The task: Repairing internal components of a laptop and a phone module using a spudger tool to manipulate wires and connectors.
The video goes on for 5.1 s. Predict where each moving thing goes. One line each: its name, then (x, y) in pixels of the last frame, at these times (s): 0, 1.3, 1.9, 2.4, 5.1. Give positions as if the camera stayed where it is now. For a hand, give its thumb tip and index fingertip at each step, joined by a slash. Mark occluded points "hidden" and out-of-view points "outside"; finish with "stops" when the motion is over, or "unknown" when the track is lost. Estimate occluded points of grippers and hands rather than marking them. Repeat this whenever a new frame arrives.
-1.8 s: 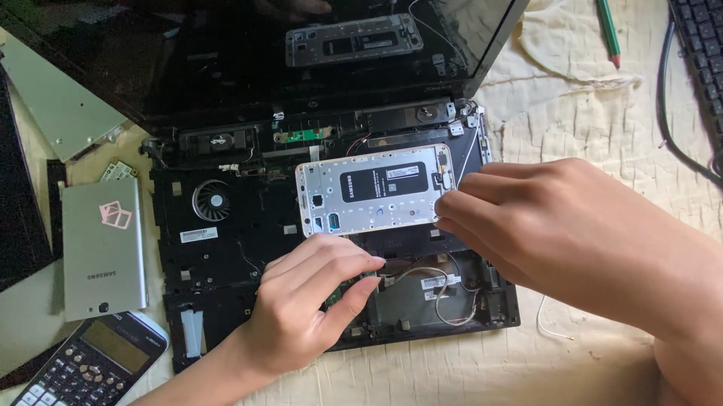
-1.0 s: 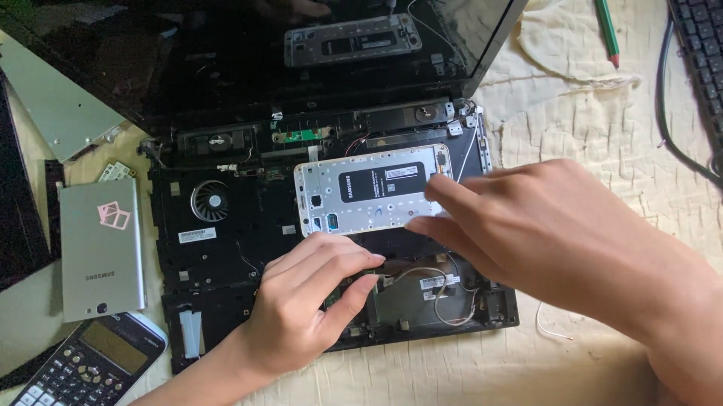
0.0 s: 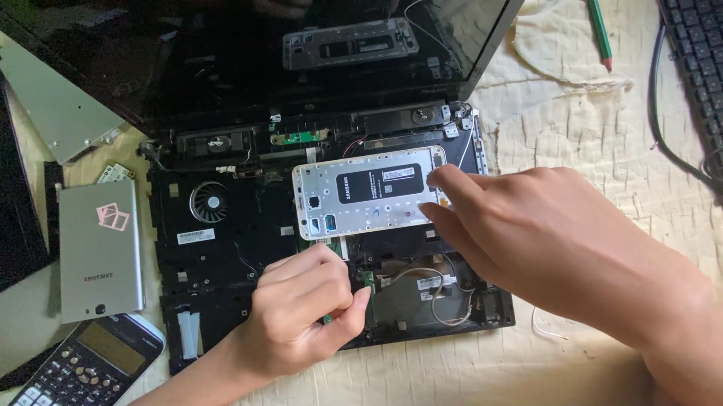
left hand: (367, 285)/(331, 317) (357, 373)/(390, 362) (369, 262)/(378, 234) (373, 264)/(378, 240) (378, 282)/(391, 240)
right hand: (432, 216)/(470, 216) (443, 245)/(439, 243) (408, 223)/(450, 239) (407, 230)/(437, 232) (510, 243)/(520, 227)

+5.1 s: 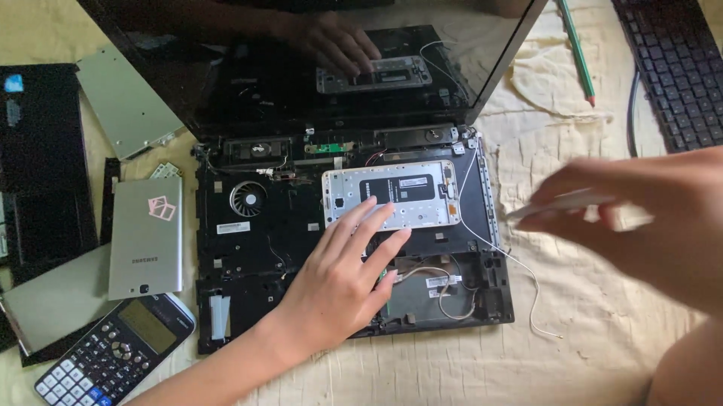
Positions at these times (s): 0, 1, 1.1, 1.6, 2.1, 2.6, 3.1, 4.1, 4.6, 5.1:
right hand: (510, 234)/(518, 221) (446, 232)/(468, 235) (449, 232)/(470, 238) (450, 232)/(469, 235) (470, 237)/(462, 228) (467, 234)/(473, 231) (471, 239)/(464, 227) stops

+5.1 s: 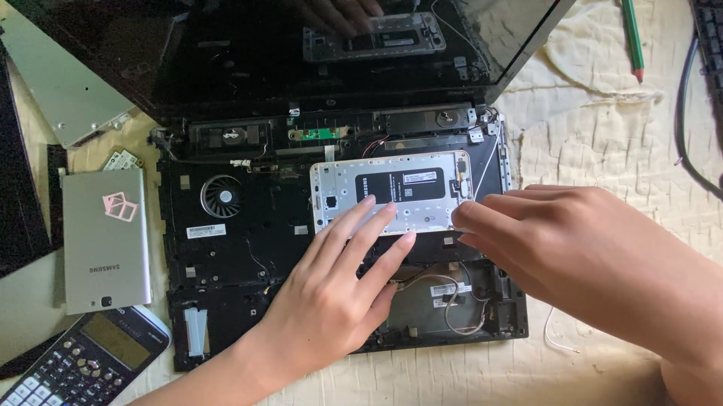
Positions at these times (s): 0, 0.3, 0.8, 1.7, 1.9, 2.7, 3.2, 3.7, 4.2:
right hand: (479, 249)/(476, 236) (478, 246)/(475, 237) (480, 246)/(482, 239) (460, 244)/(477, 228) (458, 243)/(468, 233) (447, 259)/(475, 250) (479, 233)/(481, 249) (464, 245)/(480, 244) (505, 256)/(476, 254)

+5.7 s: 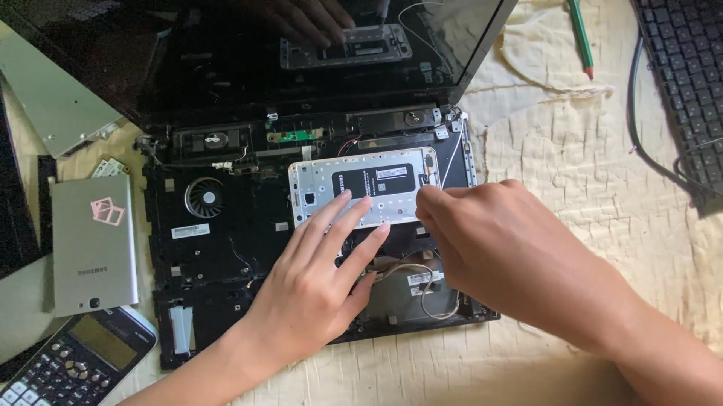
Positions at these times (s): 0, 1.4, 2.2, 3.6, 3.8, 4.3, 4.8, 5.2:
right hand: (447, 219)/(458, 249) (434, 217)/(464, 237) (428, 214)/(443, 221) (455, 90)/(458, 94) (455, 91)/(458, 95) (457, 91)/(459, 99) stops

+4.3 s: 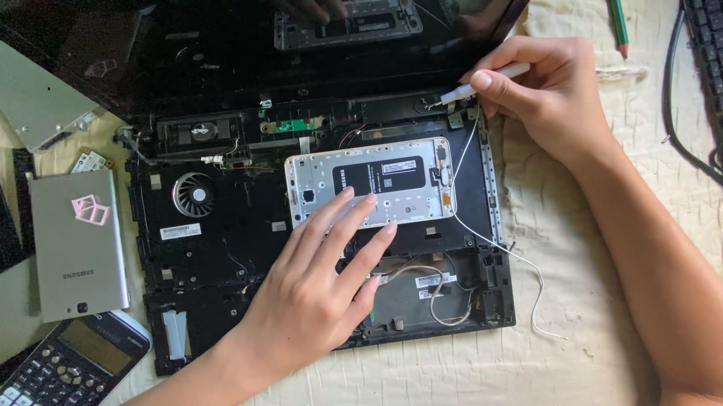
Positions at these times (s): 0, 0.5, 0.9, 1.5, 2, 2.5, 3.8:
white precision screwdriver: (476, 85) (477, 85) (479, 85) (485, 86) (390, 243) (387, 248) (394, 268)
opened Samsung phone with black battery: (371, 185) (371, 185) (371, 185) (370, 186) (363, 200) stops
left hand: (375, 272)/(392, 230) (375, 273)/(392, 230) (375, 273)/(391, 230) (375, 275)/(393, 230) (377, 285)/(362, 258) (362, 273)/(352, 273) (358, 294)/(338, 284)
right hand: (470, 76)/(472, 84) (471, 78)/(470, 83) (475, 79)/(468, 81) (485, 74)/(471, 83) (374, 239)/(374, 250) (370, 251)/(376, 252) (380, 275)/(382, 271)

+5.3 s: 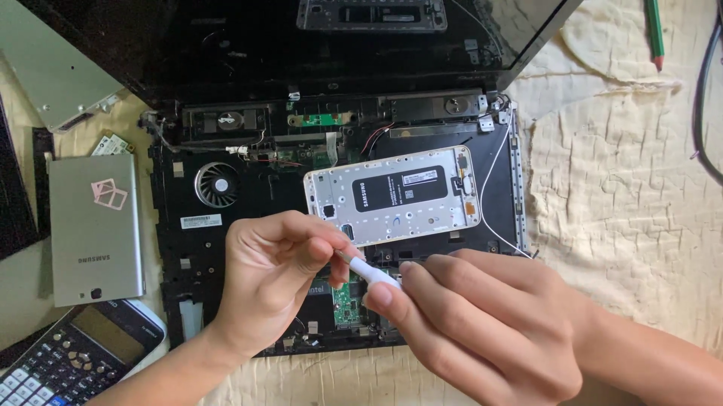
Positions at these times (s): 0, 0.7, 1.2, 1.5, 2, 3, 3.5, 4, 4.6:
white precision screwdriver: (382, 280) (379, 268) (375, 260) (372, 260) (376, 249) (383, 258) (397, 247) stops
left hand: (327, 248)/(347, 250) (333, 249)/(347, 247) (339, 254)/(351, 249) (334, 258)/(351, 248) (328, 246)/(355, 235) (337, 259)/(358, 247) (317, 249)/(357, 239) (328, 246)/(357, 240) (328, 239)/(356, 237)
right hand: (385, 294)/(392, 289) (388, 297)/(390, 272) (380, 275)/(386, 258) (384, 275)/(385, 257) (389, 264)/(394, 242) (393, 273)/(405, 252) (399, 261)/(416, 251) (397, 259)/(413, 251) (399, 251)/(412, 245)

